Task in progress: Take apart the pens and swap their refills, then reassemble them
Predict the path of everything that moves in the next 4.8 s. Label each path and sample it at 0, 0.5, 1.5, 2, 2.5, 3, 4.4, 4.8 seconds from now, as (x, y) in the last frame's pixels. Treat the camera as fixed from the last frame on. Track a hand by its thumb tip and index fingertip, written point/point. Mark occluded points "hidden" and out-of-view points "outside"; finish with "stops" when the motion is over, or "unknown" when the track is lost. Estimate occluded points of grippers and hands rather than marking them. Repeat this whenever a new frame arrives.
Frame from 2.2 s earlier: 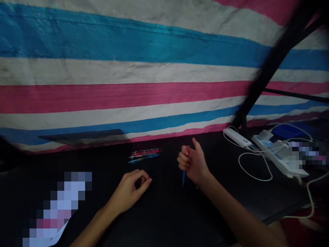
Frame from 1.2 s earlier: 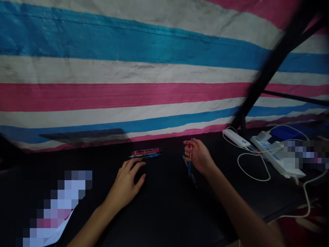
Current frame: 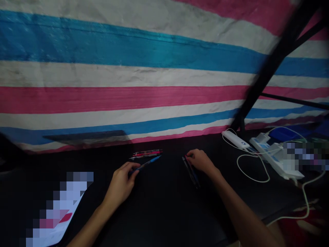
blue pen: (147, 163) (151, 163) (161, 160) (152, 168) (153, 166) (155, 174) (154, 165) (156, 165)
left hand: (139, 170)/(142, 166) (142, 171)/(144, 166) (154, 179)/(154, 174) (143, 170)/(143, 165) (144, 171)/(143, 167) (146, 178)/(148, 172) (139, 169)/(141, 163) (143, 171)/(144, 167)
right hand: (188, 158)/(187, 157) (186, 159)/(185, 158) (160, 172)/(157, 171) (162, 172)/(161, 169) (164, 169)/(166, 172) (159, 178)/(164, 187) (169, 159)/(171, 171) (169, 165)/(169, 163)

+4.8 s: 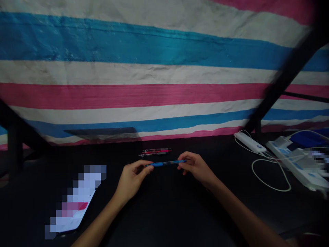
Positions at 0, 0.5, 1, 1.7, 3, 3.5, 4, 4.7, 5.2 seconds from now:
blue pen: (167, 163) (164, 164) (165, 162) (165, 161) (173, 155) (167, 161) (165, 165) stops
left hand: (153, 168)/(153, 164) (151, 166)/(152, 161) (152, 166)/(152, 161) (152, 166)/(152, 162) (149, 163)/(149, 158) (154, 167)/(153, 162) stops
right hand: (179, 164)/(179, 162) (179, 161)/(179, 163) (178, 163)/(176, 159) (178, 163)/(177, 159) (189, 150)/(189, 149) (181, 158)/(181, 156) (177, 161)/(178, 165) (181, 156)/(176, 159) (181, 155)/(180, 172)

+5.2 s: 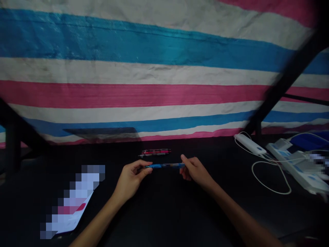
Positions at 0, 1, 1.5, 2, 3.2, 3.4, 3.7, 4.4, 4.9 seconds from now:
blue pen: (165, 165) (164, 165) (163, 165) (165, 166) (173, 165) (171, 164) (172, 165) (183, 160) (182, 163)
left hand: (153, 169)/(152, 165) (152, 168)/(152, 165) (151, 168)/(152, 165) (151, 166)/(154, 173) (162, 177)/(161, 187) (163, 177)/(165, 183) (163, 178)/(164, 184) (160, 177)/(160, 174) (158, 174)/(158, 175)
right hand: (181, 156)/(180, 173) (177, 169)/(177, 155) (177, 165)/(176, 166) (178, 168)/(172, 165) (182, 158)/(181, 164) (182, 158)/(176, 157) (183, 157)/(177, 157) (189, 136)/(188, 149) (185, 138)/(188, 148)

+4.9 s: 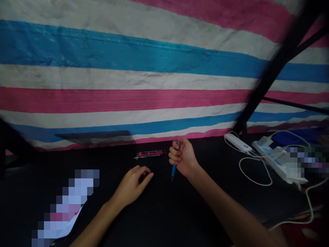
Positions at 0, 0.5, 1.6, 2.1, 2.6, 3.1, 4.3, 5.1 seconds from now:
blue pen: (175, 162) (177, 163) (197, 169) stops
gray and black pen: (149, 156) (149, 156) (150, 159) (147, 162) (150, 156) (154, 163) (158, 180) hidden
left hand: (153, 175)/(152, 175) (152, 173)/(151, 175) (140, 168)/(143, 163) (139, 168)/(144, 162) (143, 164)/(145, 160) (158, 176)/(160, 175) (153, 179)/(153, 179) (157, 186)/(160, 183)
right hand: (177, 139)/(180, 147) (179, 137)/(180, 148) (193, 162)/(190, 159) (194, 163)/(190, 157) (194, 159)/(192, 156) (159, 184)/(158, 185) (165, 176)/(166, 191) (164, 195)/(169, 196)

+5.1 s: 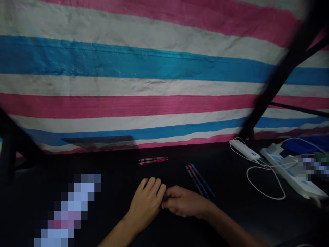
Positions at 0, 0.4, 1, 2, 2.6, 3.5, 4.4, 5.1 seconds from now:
gray and black pen: hidden hidden (166, 184) (163, 175) (162, 172) (161, 171) (161, 169) (161, 164)
left hand: (159, 194)/(162, 191) (158, 192)/(160, 198) (160, 191)/(167, 182) (151, 176)/(151, 174) (149, 174)/(147, 172) (148, 174)/(147, 172) (149, 174)/(148, 171) (145, 170)/(144, 167)
right hand: (165, 206)/(171, 206) (165, 208)/(171, 216) (167, 187)/(170, 187) (173, 176)/(172, 179) (178, 165)/(179, 174) (177, 166)/(177, 173) (177, 170)/(178, 166) (184, 161)/(184, 158)

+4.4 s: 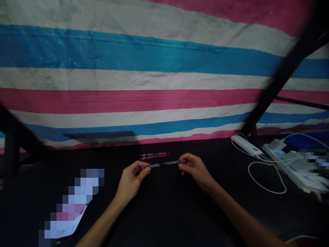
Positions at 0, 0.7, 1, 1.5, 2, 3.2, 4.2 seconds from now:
gray and black pen: (163, 164) (163, 160) (163, 164) (164, 168) (163, 167) (163, 170) (162, 183)
left hand: (151, 169)/(150, 167) (147, 166)/(146, 162) (151, 169)/(149, 166) (152, 171)/(152, 169) (151, 170)/(151, 168) (151, 170)/(151, 169) (158, 185)/(159, 184)
right hand: (179, 166)/(180, 162) (186, 157)/(185, 154) (181, 162)/(180, 159) (179, 159)/(181, 173) (180, 161)/(177, 159) (174, 172)/(175, 173) (164, 188)/(164, 182)

